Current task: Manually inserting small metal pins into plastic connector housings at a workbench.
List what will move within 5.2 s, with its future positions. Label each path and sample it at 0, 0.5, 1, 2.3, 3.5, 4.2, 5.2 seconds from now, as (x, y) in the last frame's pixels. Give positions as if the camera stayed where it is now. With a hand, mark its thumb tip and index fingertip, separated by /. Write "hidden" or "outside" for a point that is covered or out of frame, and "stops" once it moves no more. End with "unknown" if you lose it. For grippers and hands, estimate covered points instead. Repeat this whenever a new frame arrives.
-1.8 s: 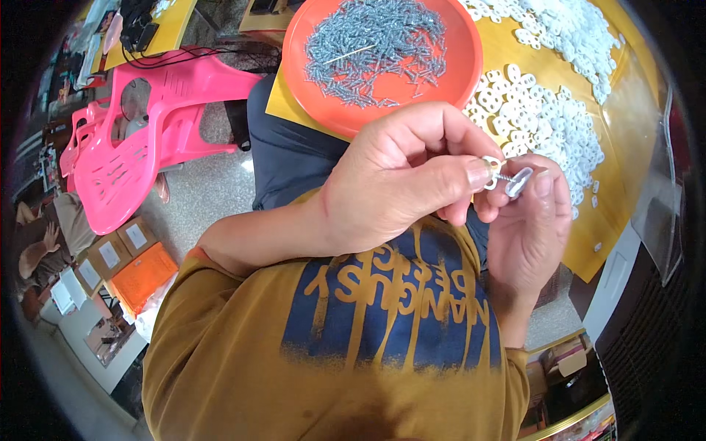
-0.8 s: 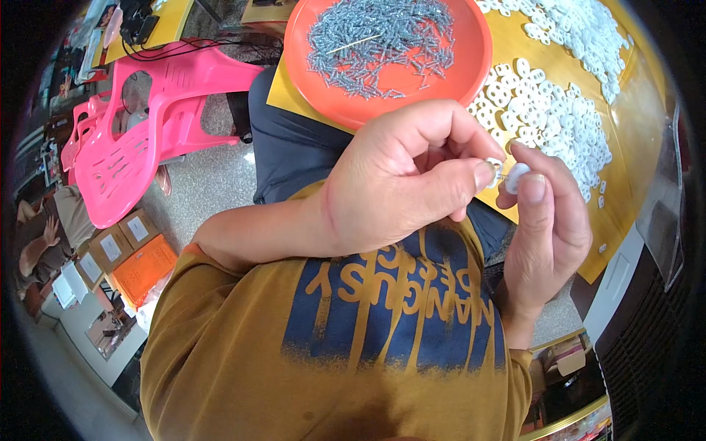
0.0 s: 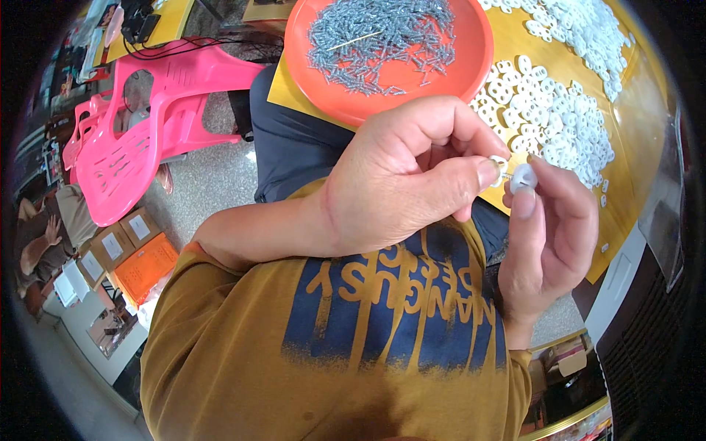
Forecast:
white plastic toggle insert: (498, 170) (500, 171) (502, 175) (516, 190) (529, 212) (526, 183) (536, 173)
white oval plastic housing: (523, 179) (516, 177) (521, 178) (528, 178) (537, 203) (529, 179) (541, 170)
left hand: (485, 165)/(497, 157) (487, 169)/(501, 158) (490, 180)/(502, 161) (487, 190)/(520, 148) (508, 219)/(519, 191) (507, 204)/(519, 179) (514, 183)/(530, 156)
right hand: (513, 197)/(535, 164) (509, 194)/(527, 161) (516, 199)/(538, 162) (495, 208)/(539, 147) (539, 233)/(542, 159) (555, 215)/(531, 165) (552, 208)/(541, 157)

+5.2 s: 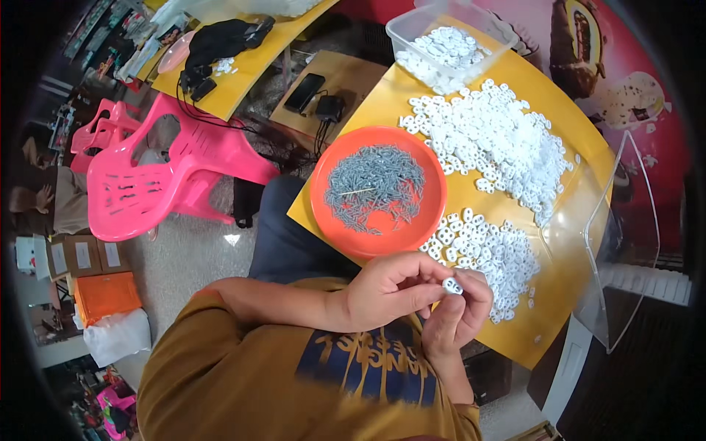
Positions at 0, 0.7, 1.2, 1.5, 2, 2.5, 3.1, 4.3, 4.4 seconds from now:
white plastic toggle insert: (450, 288) (456, 219) hidden hidden hidden hidden hidden hidden hidden
white oval plastic housing: (453, 286) (458, 216) hidden hidden hidden hidden hidden hidden hidden
left hand: (435, 294)/(449, 278) (454, 210)/(454, 212) (443, 171)/(451, 161) outside unknown
right hand: (456, 305)/(456, 279) (453, 281)/(465, 251) (525, 329)/(537, 319) (534, 306)/(546, 304) (528, 313)/(534, 310) (532, 310)/(537, 306) (530, 306)/(534, 303) (476, 301)/(521, 281) (475, 298)/(521, 277)

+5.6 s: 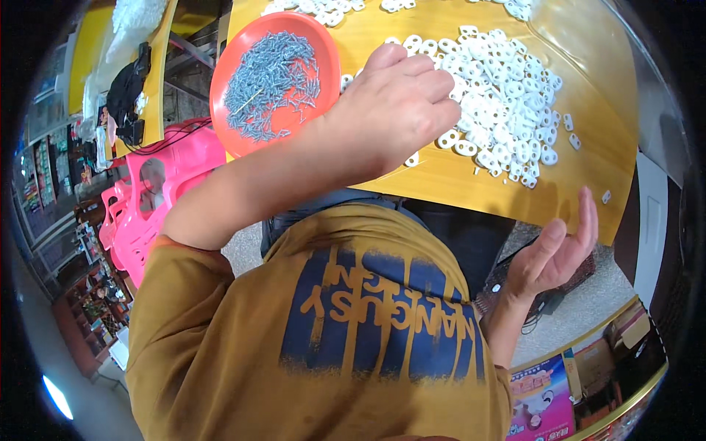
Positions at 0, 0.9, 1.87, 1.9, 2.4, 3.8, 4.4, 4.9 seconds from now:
white plastic toggle insert: hidden hidden (339, 214) (340, 213) hidden (200, 182) (218, 174) (244, 185)
small metal spring: hidden hidden hidden hidden hidden (228, 178) (236, 168) (262, 183)
left hand: (431, 122)/(435, 116) (418, 183)/(417, 166) (338, 223)/(342, 211) (339, 223)/(343, 212) (88, 206)/(90, 209) (203, 199)/(197, 168) (223, 190)/(213, 163) (247, 201)/(236, 180)
right hand: (565, 222)/(586, 194) (527, 189)/(549, 160) (297, 99)/(283, 86) (294, 94)/(280, 80) (288, 84)/(283, 79) (218, 159)/(232, 173) (229, 167)/(244, 161) (266, 190)/(268, 182)

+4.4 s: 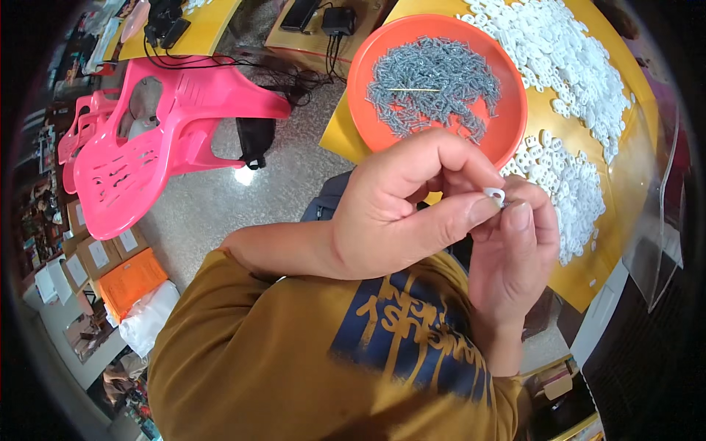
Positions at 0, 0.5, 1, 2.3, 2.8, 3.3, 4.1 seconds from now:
white plastic toggle insert: (494, 197) (499, 220) (502, 236) (485, 233) (491, 244) (498, 244) (530, 259)
small metal spring: (507, 203) (508, 224) (508, 242) (491, 239) (498, 248) (506, 249) (537, 267)
white oval plastic housing: hidden hidden hidden (550, 229) (550, 229) (567, 230) (553, 269)
left hand: (482, 214)/(491, 181) (474, 229)/(495, 210) (481, 241)/(507, 221) (479, 230)/(487, 221) (486, 241)/(493, 233) (493, 240)/(499, 231) (526, 254)/(534, 240)
right hand: (527, 209)/(509, 198) (502, 230)/(505, 224) (503, 248)/(508, 235) (535, 263)/(541, 262) (548, 239)/(557, 232) (566, 239)/(572, 232) (558, 282)/(556, 249)

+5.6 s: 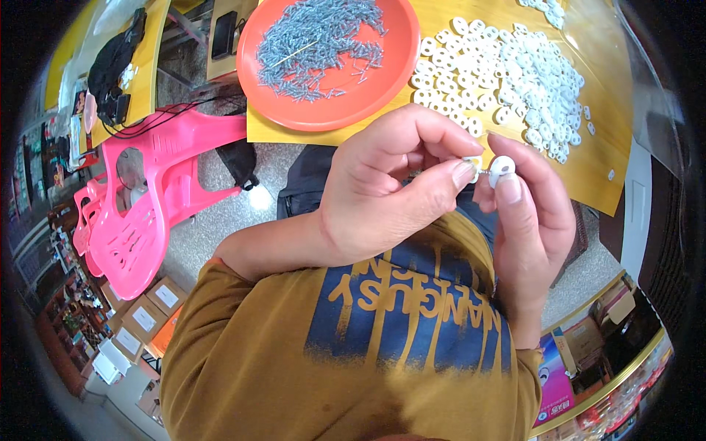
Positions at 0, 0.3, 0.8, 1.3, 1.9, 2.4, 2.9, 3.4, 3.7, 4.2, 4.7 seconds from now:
white plastic toggle insert: (472, 169) (474, 170) (477, 173) (482, 179) (486, 183) (486, 187) (483, 188) (482, 189) (487, 193) (488, 195) (491, 197)
white oval plastic housing: (501, 170) (490, 171) (494, 170) (496, 172) (499, 174) (499, 178) (493, 179) (493, 180) (495, 183) stops
left hand: (458, 174)/(467, 148) (461, 178)/(468, 149) (460, 181)/(473, 150) (462, 192)/(478, 155) (472, 192)/(483, 147) (465, 196)/(479, 151) (465, 196)/(477, 155) (464, 197)/(482, 153) (465, 208)/(485, 162) (464, 210)/(481, 171) (464, 210)/(482, 173)
right hand: (501, 179)/(496, 139) (487, 180)/(489, 139) (497, 188)/(504, 150) (511, 187)/(505, 149) (485, 205)/(504, 147) (495, 202)/(498, 148) (495, 195)/(497, 150) (482, 200)/(502, 145) (482, 205)/(502, 150) (487, 207)/(499, 155) (494, 208)/(502, 149)

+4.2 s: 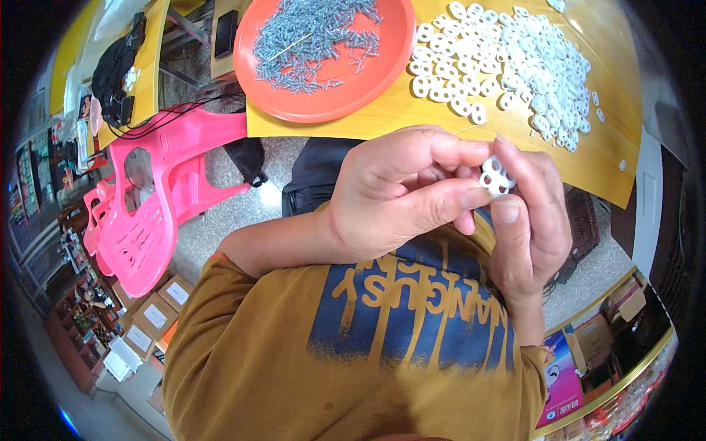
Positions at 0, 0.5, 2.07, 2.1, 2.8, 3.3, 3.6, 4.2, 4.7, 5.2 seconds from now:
white plastic toggle insert: (492, 183) (495, 185) (505, 182) (505, 182) (499, 183) (505, 179) (503, 188) (508, 199) (501, 188) (501, 181)
white oval plastic housing: (499, 173) (499, 173) (508, 169) (509, 169) (497, 174) (507, 171) (504, 174) (507, 188) (502, 174) (497, 171)
left hand: (466, 199)/(483, 157) (466, 200)/(485, 159) (483, 207)/(496, 151) (483, 208)/(497, 151) (489, 200)/(502, 151) (496, 199)/(507, 149) (488, 217)/(497, 153) (494, 234)/(499, 184) (492, 219)/(501, 154) (487, 198)/(497, 151)
right hand: (491, 196)/(501, 139) (498, 196)/(504, 132) (529, 196)/(500, 140) (528, 195)/(501, 139) (523, 197)/(499, 158) (534, 196)/(505, 157) (538, 205)/(515, 145) (537, 225)/(506, 149) (525, 205)/(510, 157) (524, 194)/(509, 161)

